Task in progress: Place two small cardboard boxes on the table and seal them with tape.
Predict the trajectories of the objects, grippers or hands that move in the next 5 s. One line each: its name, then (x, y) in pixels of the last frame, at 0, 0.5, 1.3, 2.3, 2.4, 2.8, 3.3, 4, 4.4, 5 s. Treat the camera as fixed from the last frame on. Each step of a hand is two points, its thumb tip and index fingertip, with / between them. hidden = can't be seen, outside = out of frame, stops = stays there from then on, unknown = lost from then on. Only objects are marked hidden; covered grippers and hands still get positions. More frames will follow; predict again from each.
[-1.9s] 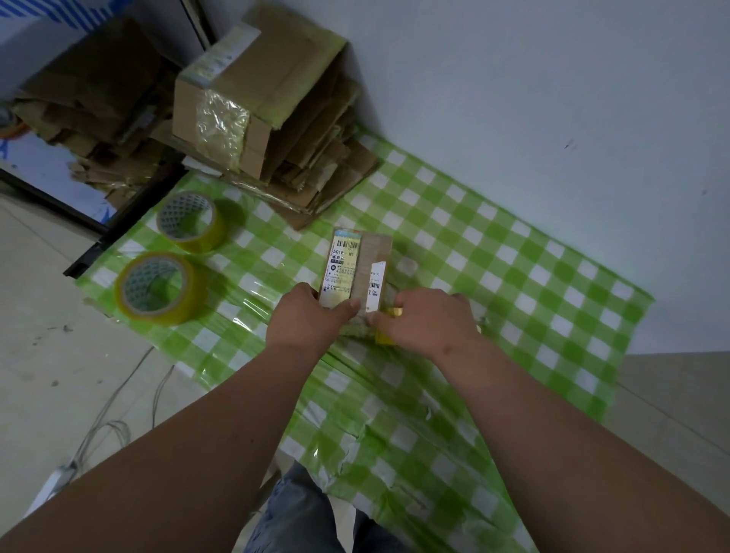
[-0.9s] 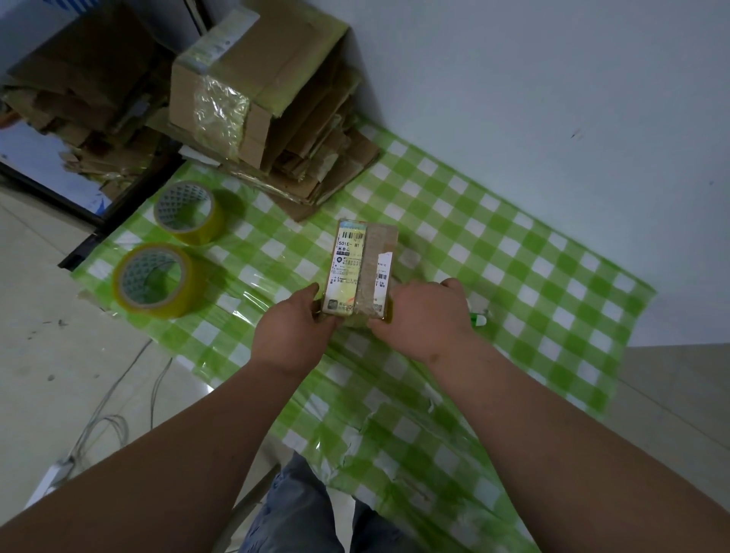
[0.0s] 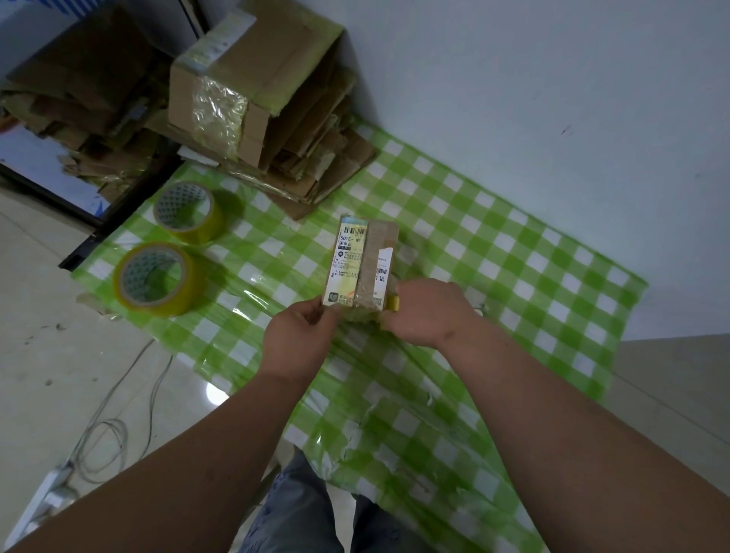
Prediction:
small labeled cardboard box: (362, 266) (391, 263) (395, 260) (396, 272) (392, 270) stops
yellowish packing tape roll: (392, 304) (382, 345) (363, 341) (359, 372) stops
green utility knife: (465, 318) (465, 318) (465, 318) (465, 318) (465, 318) (445, 318) (445, 305) (372, 311) stops
left hand: (336, 301)/(332, 292) (364, 285)/(314, 236) (356, 281)/(342, 228) (367, 324)/(348, 255) (366, 323)/(332, 256) (355, 323)/(344, 315) (351, 325)/(349, 323) stops
right hand: (376, 309)/(378, 302) (368, 308)/(381, 333) (360, 336)/(357, 337) (369, 368)/(372, 367) (373, 369)/(376, 369) (456, 331)/(447, 298) (441, 311)/(448, 308) (383, 308)/(378, 300) (377, 305)/(374, 301) (383, 304)/(369, 298)

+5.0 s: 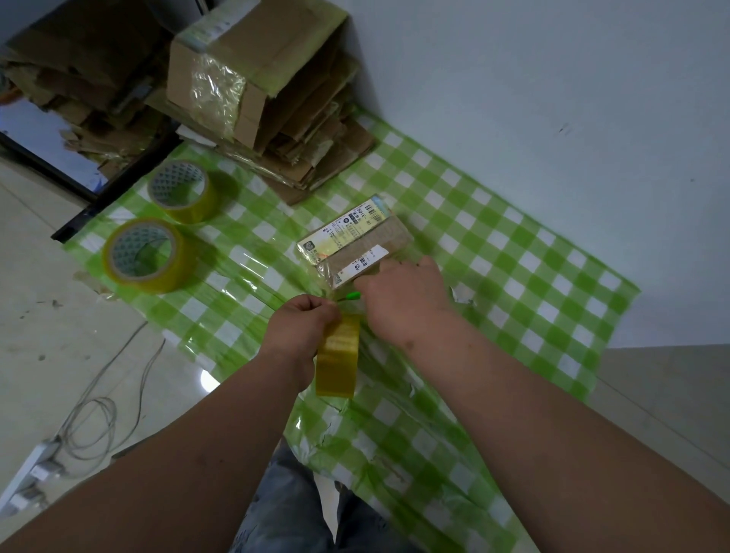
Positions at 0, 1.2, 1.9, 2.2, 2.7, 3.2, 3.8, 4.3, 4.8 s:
small labeled cardboard box: (354, 243) (354, 243) (354, 243) (370, 239) (369, 238) (366, 238) (350, 232) (330, 245) (331, 255)
yellowish packing tape roll: (338, 356) (337, 355) (331, 351) (337, 354) (359, 356) (376, 326) (397, 292) (370, 333) (390, 335)
green utility knife: (352, 296) hidden hidden hidden hidden hidden (401, 330) stops
left hand: (339, 313)/(335, 310) (341, 319)/(341, 310) (312, 274)/(286, 242) (347, 282)/(344, 246) (336, 282)/(327, 247) (327, 296)/(325, 248) (316, 286)/(317, 238) (287, 260)/(284, 219) (305, 262)/(290, 247)
right hand: (369, 292)/(356, 285) (346, 296)/(348, 310) (332, 301)/(335, 309) (345, 307)/(350, 316) (365, 318)/(371, 321) (378, 284)/(384, 288) (403, 243)/(410, 246) (377, 275)/(380, 282) (387, 279)/(392, 280)

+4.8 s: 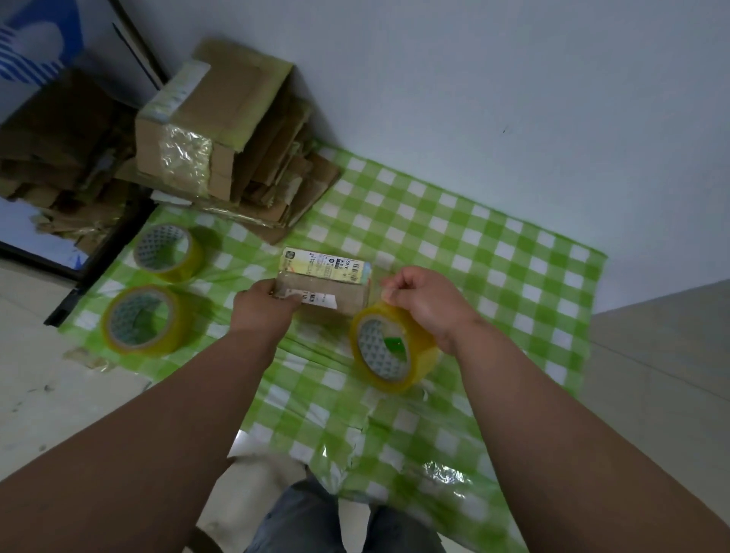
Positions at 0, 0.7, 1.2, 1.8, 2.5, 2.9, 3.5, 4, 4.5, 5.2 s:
small labeled cardboard box: (323, 284) (353, 264) (347, 269) stops
yellowish packing tape roll: (394, 347) (359, 380) (374, 372) (386, 398) (363, 373) (402, 375) (420, 343) (408, 331) (404, 328) (376, 323)
left hand: (299, 295)/(282, 284) (315, 257)/(307, 229) (325, 273)/(312, 255) (376, 344)/(357, 353) (299, 324)/(301, 336) (282, 314)/(286, 325) (272, 293)/(274, 302) (272, 289)/(272, 299) (287, 295)/(284, 310) (294, 298)/(303, 288)
right hand: (379, 295)/(384, 296) (353, 326)/(361, 327) (364, 323)/(370, 327) (367, 341)/(365, 345) (362, 383)/(380, 383) (381, 350)/(415, 364) (403, 312)/(423, 333) (390, 300)/(414, 320) (381, 302)/(392, 299) (359, 313)/(365, 313)

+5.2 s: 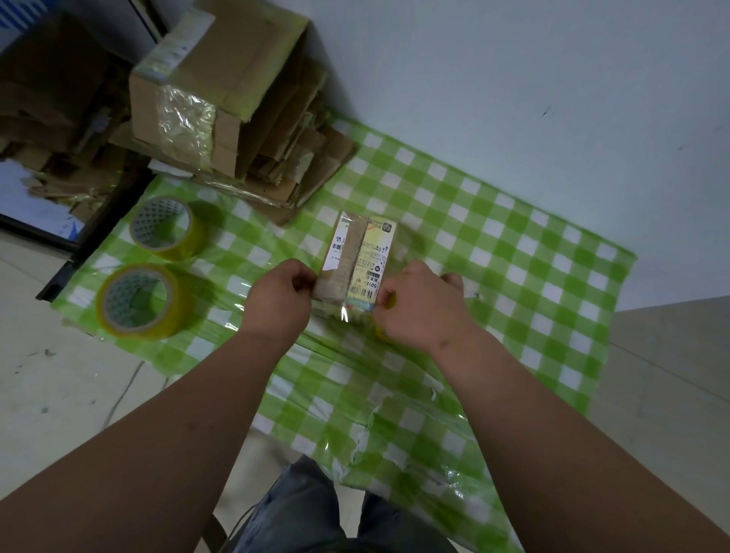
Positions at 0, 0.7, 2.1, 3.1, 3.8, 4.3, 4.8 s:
small labeled cardboard box: (356, 265) (356, 265) (360, 260) (362, 262) (366, 252) (378, 249) (378, 248)
yellowish packing tape roll: (389, 320) (381, 310) (387, 298) (389, 304) (408, 318) (363, 334) (355, 339)
left hand: (302, 288)/(311, 277) (319, 302)/(322, 283) (337, 303)/(333, 266) (330, 300)/(330, 267) (320, 279)/(323, 265) (359, 286)/(311, 218) (347, 276)/(328, 216)
right hand: (371, 308)/(378, 309) (366, 312)/(380, 289) (354, 301)/(384, 281) (365, 305)/(385, 275) (387, 317)/(403, 290) (356, 324)/(367, 298) (365, 331)/(357, 333)

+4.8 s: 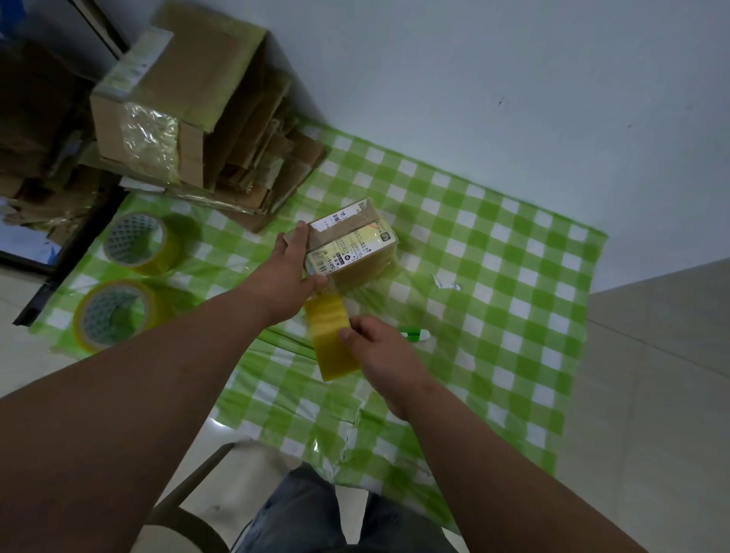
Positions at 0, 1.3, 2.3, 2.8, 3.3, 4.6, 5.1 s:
yellowish packing tape roll: (333, 336) (341, 358) stops
green utility knife: (411, 335) (389, 336) (347, 303) (334, 300) (330, 305) (351, 294) (334, 303)
left hand: (323, 276)/(299, 218) (324, 321)/(322, 318) stops
right hand: (341, 328)/(335, 330) (409, 343)/(397, 325) (356, 294)/(358, 298) (342, 285)/(342, 288) (343, 293)/(339, 295) (366, 288)/(349, 287) (348, 293)/(343, 299)

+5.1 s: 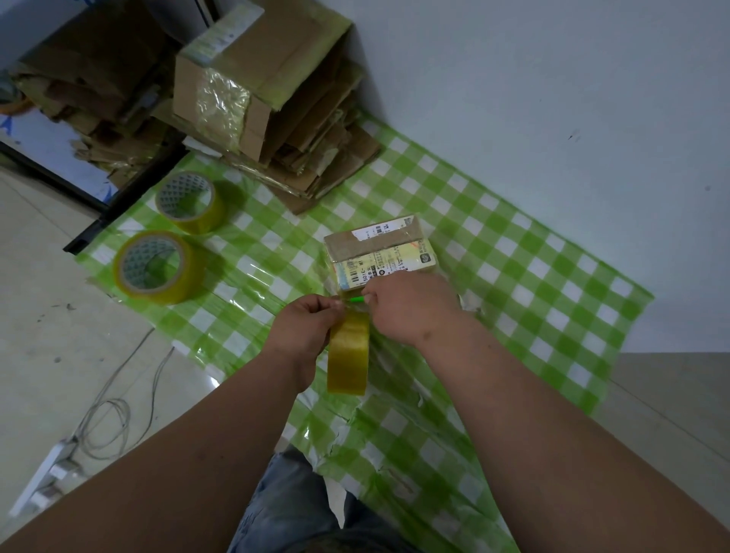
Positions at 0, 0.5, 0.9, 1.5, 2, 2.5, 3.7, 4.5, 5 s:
yellowish packing tape roll: (348, 352) (344, 351) (346, 357) (349, 359) (350, 358) (362, 360) (368, 353) (368, 368) (356, 358)
green utility knife: (357, 300) (378, 300) (394, 299) (410, 300) stops
left hand: (343, 310)/(343, 312) (338, 308)/(336, 311) (344, 313)/(344, 315) (348, 317)/(349, 318) (336, 281)/(338, 251) (360, 291)/(359, 259) (339, 303)/(363, 262) (376, 367)/(369, 319) (362, 353)/(367, 309)
right hand: (372, 293)/(366, 298) (385, 300)/(371, 290) (412, 312)/(401, 301) (347, 315)/(355, 317) (352, 314)/(355, 316) (372, 321)/(376, 327) (375, 312)/(378, 319) (370, 330)/(373, 335) (375, 325)/(374, 334)

